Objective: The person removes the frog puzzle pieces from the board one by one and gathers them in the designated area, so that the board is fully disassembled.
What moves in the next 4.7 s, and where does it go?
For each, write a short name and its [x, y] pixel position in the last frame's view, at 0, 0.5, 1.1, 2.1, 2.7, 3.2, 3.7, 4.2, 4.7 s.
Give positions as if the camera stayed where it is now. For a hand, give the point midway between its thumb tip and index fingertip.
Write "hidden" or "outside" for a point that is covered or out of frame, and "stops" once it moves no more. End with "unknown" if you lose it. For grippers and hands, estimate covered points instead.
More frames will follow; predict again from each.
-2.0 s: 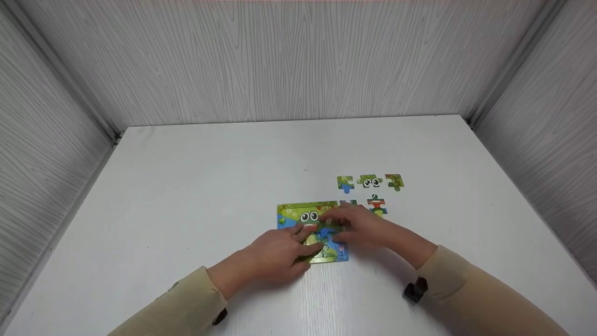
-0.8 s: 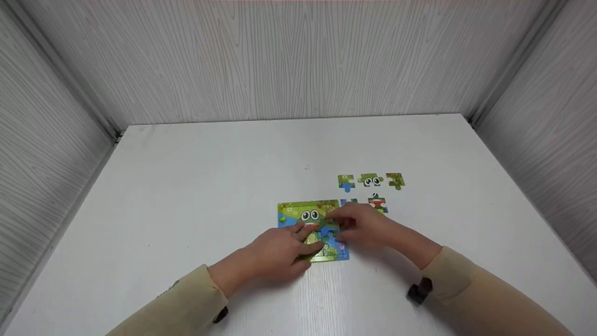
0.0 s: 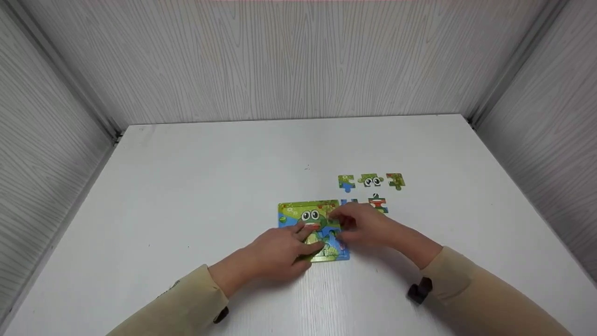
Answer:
blue and green frog puzzle edge piece: [330, 229] [345, 214] [386, 194] [405, 197] [403, 200] stops
right hand: [329, 223] [343, 208] [385, 189] [406, 193] [404, 197] stops

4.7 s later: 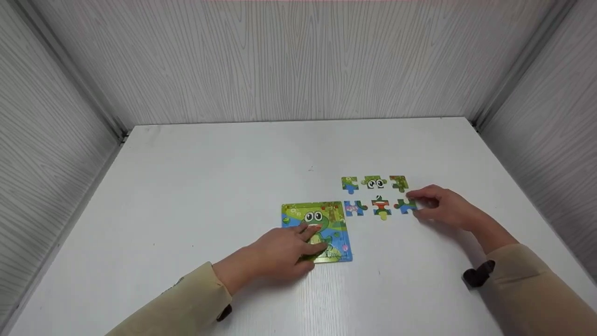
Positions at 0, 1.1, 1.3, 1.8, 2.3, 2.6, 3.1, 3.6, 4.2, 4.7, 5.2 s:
left hand: [317, 249] [310, 238] [297, 236] [285, 238] stops
right hand: [406, 201] [403, 186] [384, 190] [322, 219] [299, 236] stops

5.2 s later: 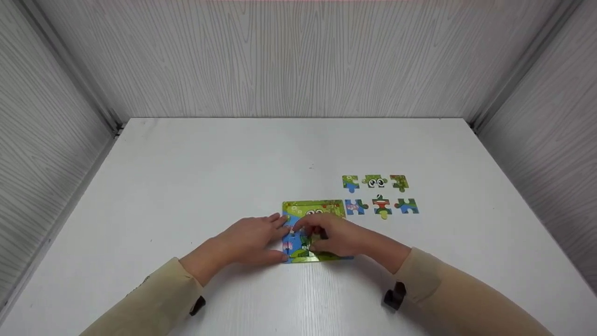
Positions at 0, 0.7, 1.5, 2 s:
blue puzzle corner piece with lily pad: [298, 245] [298, 246] [297, 243] [303, 230]
right hand: [297, 236] [295, 241] [294, 238] [305, 226]

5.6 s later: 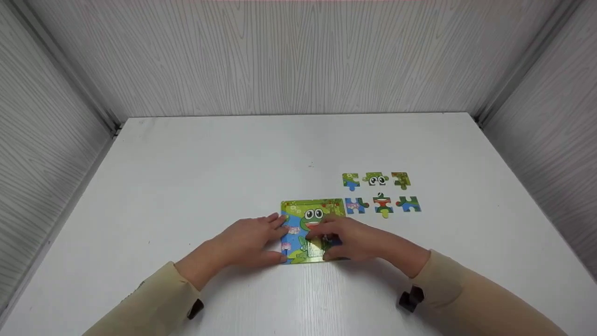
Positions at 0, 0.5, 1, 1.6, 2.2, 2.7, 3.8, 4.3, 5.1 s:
green frog belly puzzle piece: [316, 247] [315, 248] [315, 247] [315, 245] [315, 244] [316, 244] [315, 244] [314, 243] [347, 227]
right hand: [310, 244] [310, 244] [310, 244] [311, 244] [311, 244] [310, 244] [311, 237] [311, 237] [346, 224]

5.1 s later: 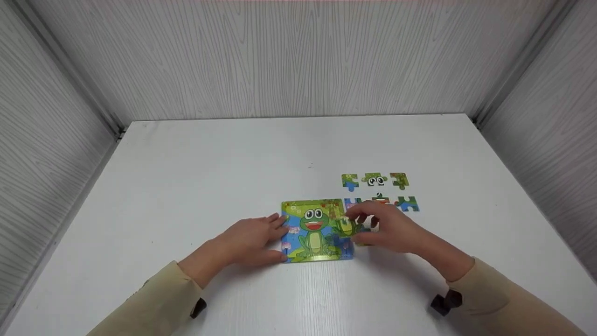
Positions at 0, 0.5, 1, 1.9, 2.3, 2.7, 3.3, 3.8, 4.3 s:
green frog belly puzzle piece: [346, 226] [378, 227] [389, 233] [390, 232] [390, 232] [390, 233] [389, 234] hidden hidden
right hand: [345, 224] [377, 223] [389, 229] [389, 230] [389, 230] [389, 230] [368, 220] [338, 229] [330, 237]

